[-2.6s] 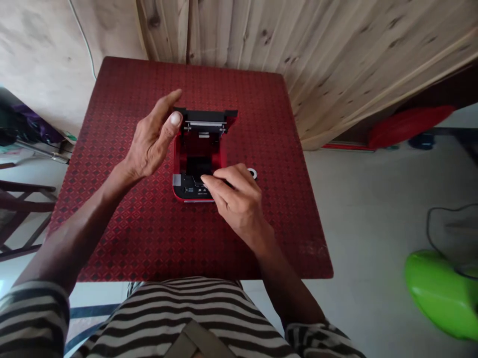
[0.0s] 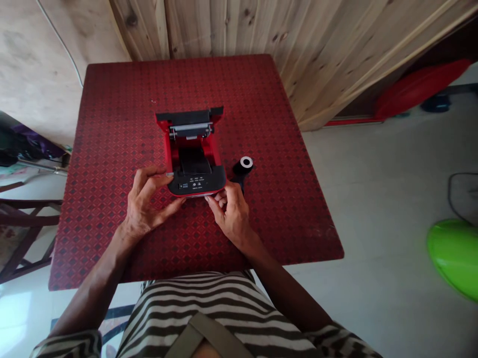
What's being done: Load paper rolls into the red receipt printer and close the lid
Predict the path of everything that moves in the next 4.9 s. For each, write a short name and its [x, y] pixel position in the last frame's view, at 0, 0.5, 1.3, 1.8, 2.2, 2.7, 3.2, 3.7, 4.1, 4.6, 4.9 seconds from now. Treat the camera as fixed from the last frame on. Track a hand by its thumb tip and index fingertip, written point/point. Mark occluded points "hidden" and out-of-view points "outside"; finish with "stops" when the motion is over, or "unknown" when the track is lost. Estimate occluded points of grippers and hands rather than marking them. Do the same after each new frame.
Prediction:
red receipt printer with black lid: [193, 157] [191, 154] [192, 154] [192, 152] [192, 152] [194, 149] [193, 147] [195, 148] [191, 149] [195, 158] [193, 158]
dark paper roll with white end: [192, 159] [191, 159] [217, 181] [195, 225] stops
dark paper roll with white end: [243, 166] [243, 166] [243, 166] [243, 166] [243, 166] [257, 159] [192, 160] [191, 160] [188, 161] hidden hidden
left hand: [182, 198]/[173, 178] [181, 199]/[173, 175] [181, 200]/[172, 177] [181, 199]/[172, 175] [182, 198]/[172, 175] [182, 199]/[173, 175] [182, 200]/[172, 176] [182, 200]/[173, 175] [167, 181]/[153, 139] [184, 172]/[189, 138] [193, 201]/[191, 163]
right hand: [209, 197]/[213, 184] [198, 153]/[192, 160] [210, 191]/[200, 178] [196, 230]/[191, 216] [257, 181]/[259, 164] [250, 169]/[243, 154] [183, 156]/[189, 161] [193, 152]/[188, 161] [196, 171]/[188, 178] [200, 187]/[186, 186] [202, 186]/[188, 185]

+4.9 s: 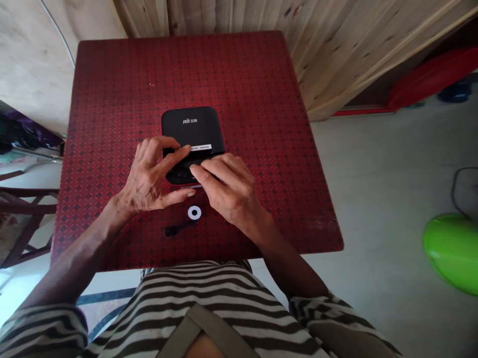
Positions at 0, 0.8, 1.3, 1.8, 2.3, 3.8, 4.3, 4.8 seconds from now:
red receipt printer with black lid: [193, 145] [194, 147] [194, 148] [194, 147] [192, 137] stops
dark paper roll with white end: [193, 214] [193, 214] [193, 214] [193, 214] [193, 214] [193, 214] [193, 214] [206, 216]
dark paper roll with white end: hidden hidden hidden hidden [192, 146] [257, 157] [248, 164] [248, 164]
left hand: [192, 190]/[190, 151] [183, 191]/[168, 159] [180, 189]/[170, 163] [181, 189]/[171, 164] [186, 187]/[172, 165] [183, 188]/[172, 163] stops
right hand: [201, 175]/[187, 174] [245, 147]/[230, 149] [220, 159]/[215, 164] [221, 158]/[217, 165] [220, 158]/[213, 164] [251, 164]/[258, 151] [239, 204]/[243, 200] [199, 213]/[192, 201]

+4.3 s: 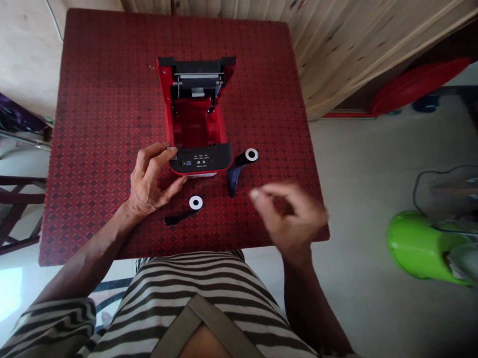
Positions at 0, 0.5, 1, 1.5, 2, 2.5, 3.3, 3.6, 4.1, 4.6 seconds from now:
red receipt printer with black lid: [198, 121] [196, 122] [194, 121] [197, 121] [192, 119] [200, 130] [197, 134] stops
dark paper roll with white end: [195, 204] [211, 204] [194, 136] [194, 138] [190, 136] hidden hidden hidden hidden hidden
left hand: [186, 180]/[176, 150] [185, 179]/[176, 151] [184, 180]/[175, 152] [183, 179]/[176, 150] [173, 139]/[153, 84] [179, 136]/[194, 118] [194, 182]/[192, 141] [183, 181]/[176, 154] [182, 179]/[174, 153] [183, 178]/[172, 154]
right hand: [242, 194]/[245, 190] [202, 202]/[197, 189] [196, 139]/[195, 139] [195, 136]/[196, 139] [196, 151]/[192, 158] [208, 158]/[194, 163] [209, 162]/[198, 153] [219, 179]/[233, 155] [209, 177]/[227, 152] [211, 175]/[226, 154]

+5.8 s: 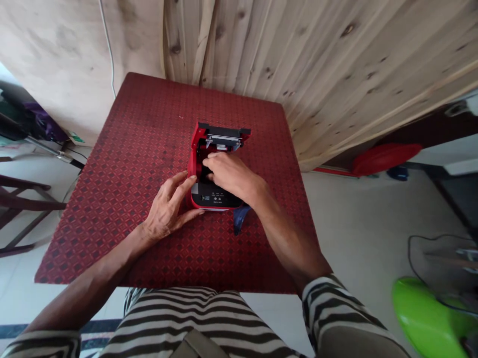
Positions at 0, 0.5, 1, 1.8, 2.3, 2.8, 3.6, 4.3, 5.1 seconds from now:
dark paper roll with white end: [207, 171] [264, 164] [256, 170] [260, 172] stops
dark paper roll with white end: [255, 198] [255, 198] [255, 198] [260, 195] [211, 173] [209, 173] [217, 176] hidden hidden
left hand: [202, 210]/[196, 176] [201, 210]/[197, 176] [200, 209]/[196, 176] [201, 210]/[197, 176] [202, 211]/[196, 179] [202, 210]/[197, 176] [221, 151]/[219, 126] [211, 214]/[216, 175] [198, 208]/[199, 184]
right hand: [211, 171]/[204, 173] [252, 173]/[255, 161] [252, 178]/[257, 168] [253, 205]/[253, 189] [217, 174]/[208, 172] [214, 172]/[206, 174] [229, 193]/[216, 191] [230, 197]/[218, 191] [220, 209]/[233, 186]

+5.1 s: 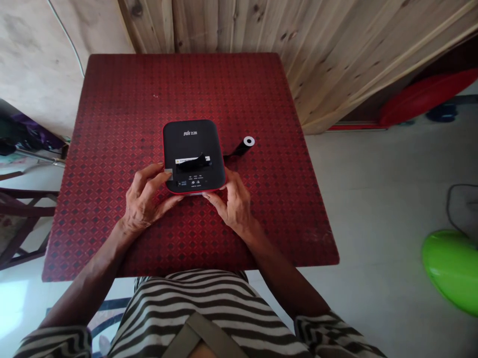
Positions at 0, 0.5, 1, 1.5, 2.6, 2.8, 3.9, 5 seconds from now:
red receipt printer with black lid: [194, 157] [194, 157] [193, 149] stops
dark paper roll with white end: [244, 146] [244, 146] [244, 146] [244, 146] [244, 146] [244, 146] [254, 174] [189, 157]
dark paper roll with white end: hidden hidden [191, 156] [188, 159] [225, 211] [222, 212] stops
right hand: [204, 193]/[214, 167] [204, 193]/[215, 166] [206, 194]/[215, 169] [192, 150]/[186, 156] [226, 220]/[226, 205] [221, 221]/[222, 202] [241, 191]/[246, 166] [192, 152]/[189, 157]

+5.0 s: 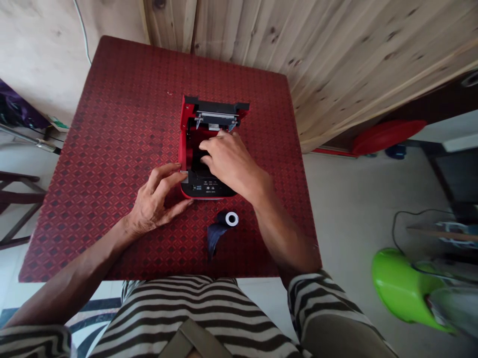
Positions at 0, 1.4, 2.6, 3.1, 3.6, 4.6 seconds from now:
red receipt printer with black lid: [209, 149] [212, 159] [214, 160] [214, 160] [214, 160] [209, 154]
left hand: [190, 201]/[187, 174] [203, 214]/[213, 162] [197, 207]/[191, 172] [199, 207]/[191, 171] [193, 202]/[189, 173] [192, 199]/[188, 175]
right hand: [205, 155]/[200, 159] [212, 181]/[204, 181] unknown

